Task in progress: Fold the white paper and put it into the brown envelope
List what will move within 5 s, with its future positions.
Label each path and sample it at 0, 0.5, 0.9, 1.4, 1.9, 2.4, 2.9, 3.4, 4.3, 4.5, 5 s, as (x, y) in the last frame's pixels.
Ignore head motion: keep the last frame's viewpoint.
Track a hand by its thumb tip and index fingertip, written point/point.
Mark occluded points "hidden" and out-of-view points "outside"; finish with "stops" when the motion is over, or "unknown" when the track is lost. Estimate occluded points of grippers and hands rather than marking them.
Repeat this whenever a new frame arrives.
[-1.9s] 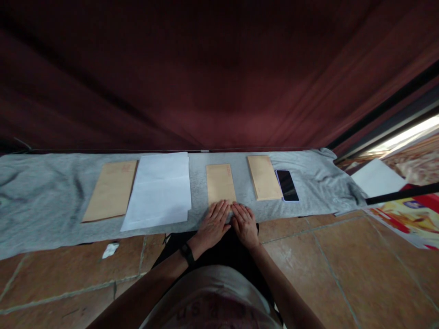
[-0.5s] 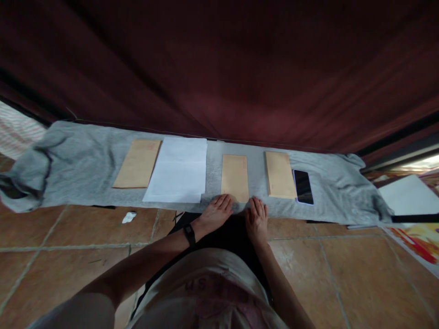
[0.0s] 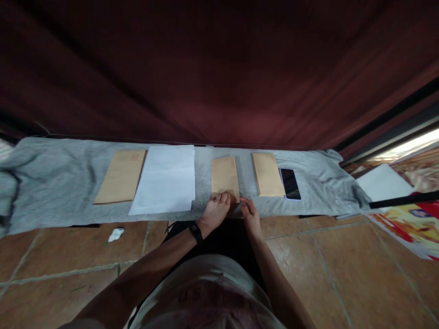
brown envelope: (225, 178) (224, 169) (225, 182) stops
left hand: (225, 205)/(229, 199) (220, 188)/(219, 192) (224, 202)/(227, 206) (232, 222)/(231, 203) (233, 203)/(234, 189) (233, 179)/(233, 169) (231, 190)/(235, 180) (227, 223)/(230, 203) (220, 224)/(224, 205) (217, 221)/(219, 204) (216, 205)/(212, 190)
right hand: (242, 205)/(239, 199) (241, 204)/(238, 194) (230, 214)/(227, 201) (230, 218)/(226, 203) (233, 217)/(228, 204) (233, 216)/(228, 203) (232, 217)/(228, 204) (232, 217)/(228, 204) (228, 219)/(226, 205) (232, 218)/(230, 204) (231, 219)/(229, 204)

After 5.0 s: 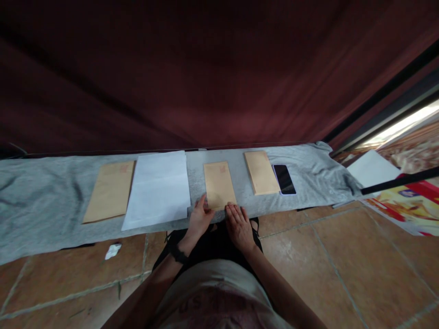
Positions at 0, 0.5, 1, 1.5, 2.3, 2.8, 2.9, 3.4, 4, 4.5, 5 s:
brown envelope: (219, 184) (219, 184) (224, 180) (224, 182) (252, 174) (264, 170) stops
left hand: (213, 209)/(207, 195) (215, 209)/(212, 205) (222, 202)/(223, 198) (231, 211)/(230, 213) (251, 200)/(246, 202) (262, 191)/(258, 191) (262, 191)/(258, 190) (258, 191)/(255, 188) (257, 191)/(254, 186) (256, 192)/(251, 179) (256, 192)/(255, 183)
right hand: (229, 221)/(225, 207) (229, 220)/(225, 206) (238, 206)/(232, 200) (234, 207)/(233, 211) (268, 195)/(267, 202) (278, 188)/(276, 195) (279, 188)/(275, 194) (278, 190)/(278, 190) stops

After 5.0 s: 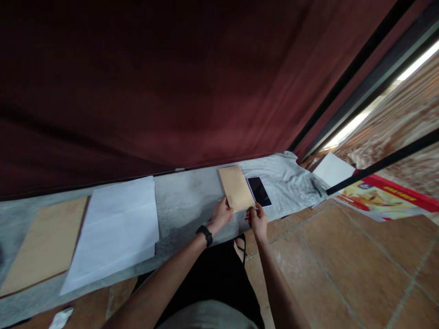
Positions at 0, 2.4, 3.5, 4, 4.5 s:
left hand: (234, 211)/(232, 201) (231, 187)/(231, 184) (218, 232)/(224, 223) (214, 246)/(224, 236) (182, 242)/(176, 223)
right hand: (252, 208)/(254, 202) (237, 175)/(238, 179) (249, 219)/(246, 214) (241, 220)/(238, 208) (211, 230)/(205, 221)

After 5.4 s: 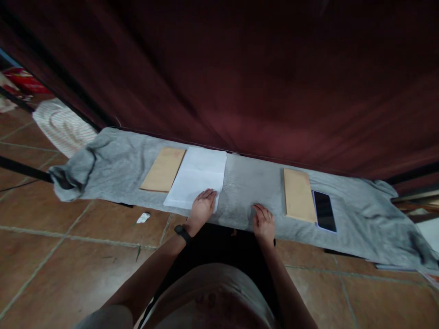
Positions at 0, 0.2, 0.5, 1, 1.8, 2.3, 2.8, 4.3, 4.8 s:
white paper sheet: (199, 178) (197, 178) (223, 178) (243, 190) (245, 184) (247, 187) (249, 191) (251, 185) (251, 185)
left hand: (213, 199)/(217, 194) (211, 195)/(215, 190) (239, 209)/(243, 206) (256, 222)/(259, 220) (233, 206)/(243, 197) (233, 213)/(243, 206) (238, 221)/(247, 211) (246, 182)/(244, 171) (245, 179)/(245, 169)
right hand: (257, 216)/(252, 207) (256, 216)/(252, 207) (259, 212)/(255, 205) (267, 208)/(265, 200) (278, 211)/(277, 201) (285, 215)/(291, 205) (271, 219)/(270, 206) (254, 187)/(256, 178) (246, 191)/(248, 182)

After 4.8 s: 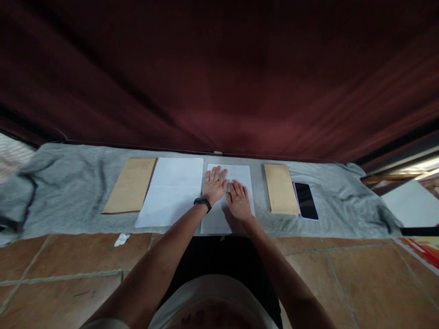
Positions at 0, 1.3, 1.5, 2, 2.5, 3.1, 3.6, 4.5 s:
left hand: (227, 182)/(226, 171) (218, 222)/(231, 215) (216, 223)/(230, 214) (229, 218)/(231, 205) (231, 210)/(230, 195) (231, 203)/(230, 190) (226, 194)/(222, 181) (227, 195)/(225, 182)
right hand: (229, 195)/(230, 184) (242, 226)/(236, 213) (240, 227)/(237, 213) (237, 218)/(238, 204) (238, 215)/(238, 202) (235, 202)/(235, 190) (235, 200)/(236, 189) (238, 174)/(243, 166)

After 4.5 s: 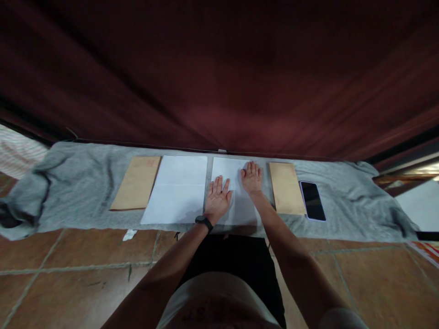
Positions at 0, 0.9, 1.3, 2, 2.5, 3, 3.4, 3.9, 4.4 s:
left hand: (230, 193)/(228, 180) (234, 209)/(237, 196) (235, 214)/(236, 200) (237, 193)/(235, 180) (231, 172)/(225, 162) (239, 171)/(237, 162) (229, 175)/(225, 165) (229, 181)/(227, 170) (229, 181)/(227, 170)
right hand: (242, 172)/(248, 164) (238, 201)/(238, 189) (238, 201)/(238, 189) (238, 202)/(238, 189) (237, 201)/(238, 189) (237, 200)/(238, 188) (238, 200)/(239, 188) (234, 174)/(235, 166) (236, 191)/(239, 179)

